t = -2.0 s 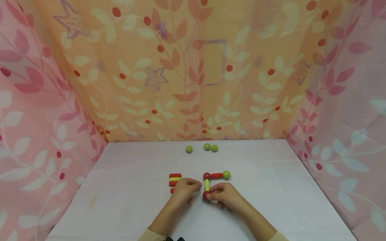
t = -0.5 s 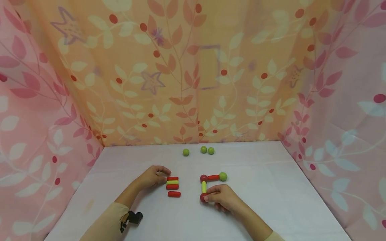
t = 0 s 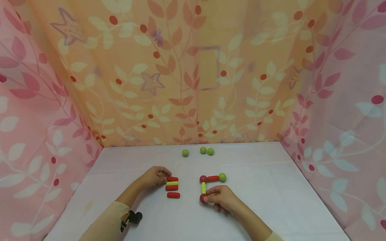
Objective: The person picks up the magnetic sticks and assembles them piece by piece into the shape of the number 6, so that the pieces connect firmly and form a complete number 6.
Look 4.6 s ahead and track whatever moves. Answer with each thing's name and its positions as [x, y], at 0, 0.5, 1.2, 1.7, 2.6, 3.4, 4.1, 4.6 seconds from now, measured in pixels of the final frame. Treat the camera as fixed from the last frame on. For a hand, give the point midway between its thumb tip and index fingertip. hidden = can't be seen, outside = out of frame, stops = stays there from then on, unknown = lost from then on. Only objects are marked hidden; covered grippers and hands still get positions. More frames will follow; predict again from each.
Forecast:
red magnetic stick: [173, 179] [173, 178] [176, 176] [183, 186] [193, 200] [199, 202] [204, 204] [205, 204]
left hand: [167, 179] [169, 179] [171, 179] [179, 188] [189, 206] [196, 208] [204, 212] [205, 209]

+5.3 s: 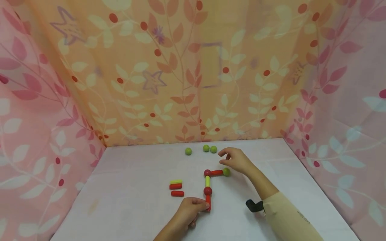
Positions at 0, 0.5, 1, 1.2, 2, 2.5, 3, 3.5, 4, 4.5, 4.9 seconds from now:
red magnetic stick: [208, 202] [208, 202] [208, 203] [208, 203] [208, 203] [208, 203] [208, 203] [208, 203] [209, 197] [209, 192] [210, 190]
green magnetic ball: [213, 149] [213, 149] [213, 149] [213, 149] [213, 145] [213, 148] [216, 170] [217, 188] [216, 191] [217, 194] [215, 198]
magnetic stick and ball assembly: [207, 179] [208, 180] [207, 180] [207, 180] [207, 180] [207, 180] [207, 180] [207, 179] [208, 176] [209, 171] [210, 170]
left hand: [208, 207] [208, 207] [208, 206] [208, 207] [207, 207] [207, 207] [207, 207] [207, 207] [208, 202] [207, 196] [209, 194]
right hand: [218, 160] [216, 148] [213, 148] [213, 149] [212, 145] [212, 149] [215, 170] [216, 189] [217, 193] [217, 195] [214, 200]

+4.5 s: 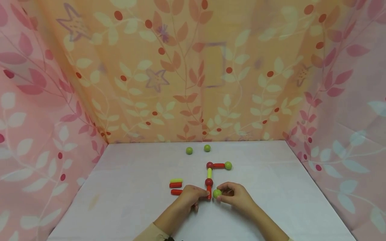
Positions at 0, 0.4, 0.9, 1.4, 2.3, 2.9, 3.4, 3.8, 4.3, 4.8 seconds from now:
green magnetic ball: [217, 194] [215, 199] [213, 200] [211, 200] [211, 203] stops
right hand: [217, 195] [214, 200] [212, 202] [211, 202] [212, 197] [213, 190] [211, 191] stops

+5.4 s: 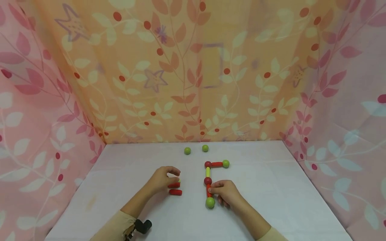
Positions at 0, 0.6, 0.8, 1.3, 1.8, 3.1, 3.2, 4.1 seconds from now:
yellow magnetic stick: [177, 180] [175, 180] [175, 180] [176, 178] [175, 177] [201, 216] [203, 217] [209, 218]
left hand: [178, 178] [171, 180] [170, 180] [172, 179] [171, 178] [196, 219] [197, 220] [202, 219]

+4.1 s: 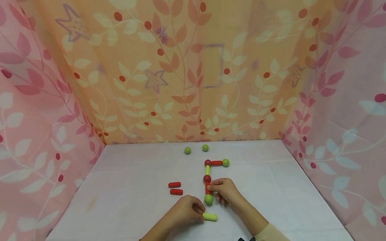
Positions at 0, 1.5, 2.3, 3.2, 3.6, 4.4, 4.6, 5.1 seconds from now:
yellow magnetic stick: [210, 217] [210, 216] [210, 215] [212, 209] [216, 188] [213, 179] stops
left hand: [204, 218] [204, 200] stops
right hand: [207, 188] [206, 190] [210, 216] [213, 213] [215, 191] [213, 181] [213, 182] [211, 177]

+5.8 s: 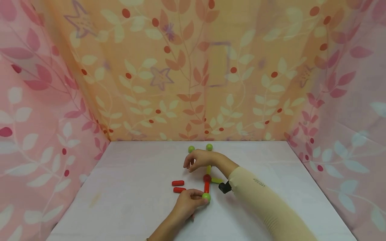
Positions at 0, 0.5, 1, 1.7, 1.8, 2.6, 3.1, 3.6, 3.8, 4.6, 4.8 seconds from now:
red magnetic stick: [178, 183] [178, 183] [178, 183] [183, 172] [188, 171] [218, 181] [220, 195] [218, 201] stops
right hand: [186, 170] [179, 182] [180, 184] [187, 173] [191, 172] [220, 183] [223, 198] [222, 203] stops

